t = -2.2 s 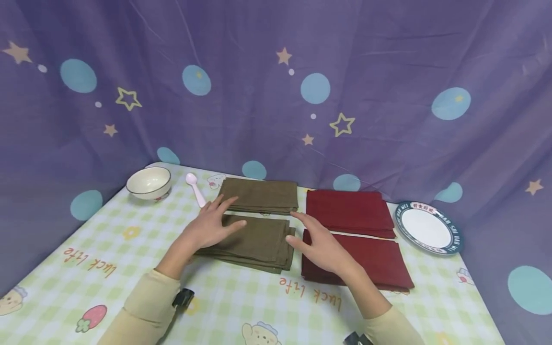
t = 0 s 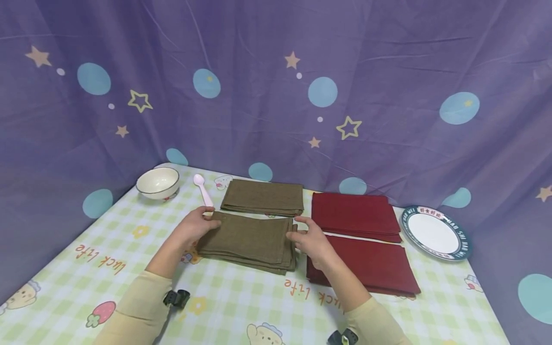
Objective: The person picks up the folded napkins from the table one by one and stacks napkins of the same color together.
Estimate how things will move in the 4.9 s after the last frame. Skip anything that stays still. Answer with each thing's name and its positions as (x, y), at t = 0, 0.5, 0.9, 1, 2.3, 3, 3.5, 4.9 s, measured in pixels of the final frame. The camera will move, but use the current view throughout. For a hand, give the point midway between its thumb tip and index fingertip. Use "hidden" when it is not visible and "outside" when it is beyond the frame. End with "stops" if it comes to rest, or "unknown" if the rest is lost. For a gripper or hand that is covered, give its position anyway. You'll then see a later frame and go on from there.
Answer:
folded olive-green napkin: (248, 241) (248, 244) (249, 246) (249, 246) (257, 228) (260, 213) (262, 206) (266, 196)
left hand: (210, 215) (210, 220) (211, 221) (211, 220) (216, 205) (218, 193) (221, 188) (227, 181)
right hand: (284, 226) (283, 231) (282, 234) (282, 234) (294, 218) (293, 204) (294, 196) (297, 187)

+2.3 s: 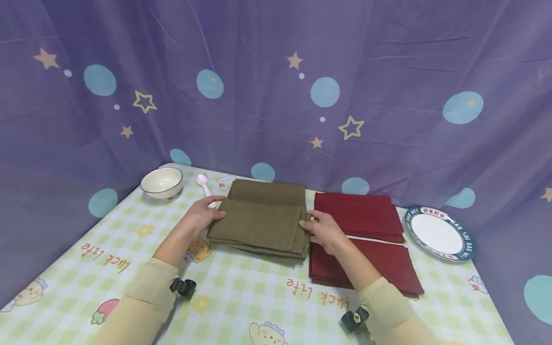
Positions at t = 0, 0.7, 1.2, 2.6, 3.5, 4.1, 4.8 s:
folded olive-green napkin: (260, 227) (263, 213) (264, 205) (268, 195) stops
left hand: (219, 205) (221, 193) (224, 188) (229, 181) (229, 180) (227, 179) (217, 173)
right hand: (296, 217) (296, 203) (297, 196) (300, 187) (297, 186) (305, 188) (321, 187)

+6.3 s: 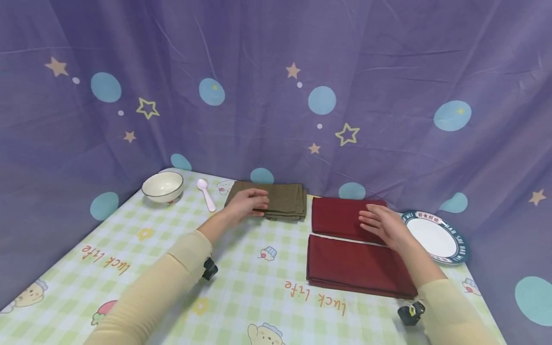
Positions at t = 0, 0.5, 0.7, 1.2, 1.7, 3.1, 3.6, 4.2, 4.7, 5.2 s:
left hand: (261, 196) (274, 207) (278, 210) (285, 217) (291, 224) (306, 235) (308, 237) (314, 238) (310, 233) (308, 227)
right hand: (360, 206) (371, 213) (373, 215) (382, 224) (391, 233) (398, 257) (396, 255) (394, 255) (393, 254) (393, 247)

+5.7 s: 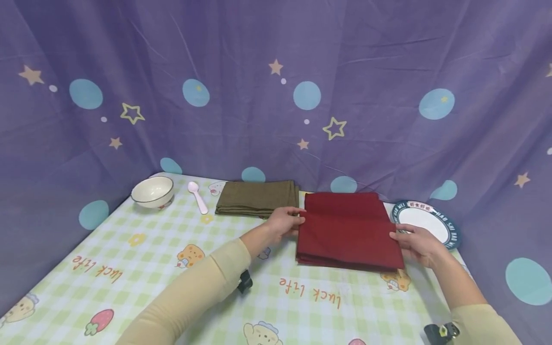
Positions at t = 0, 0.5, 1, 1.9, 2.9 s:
folded dark red napkin: (348, 241) (348, 233) (347, 226) (347, 214) (346, 209)
left hand: (300, 216) (298, 208) (299, 202) (300, 191) (299, 187)
right hand: (384, 231) (383, 223) (382, 215) (380, 203) (380, 201)

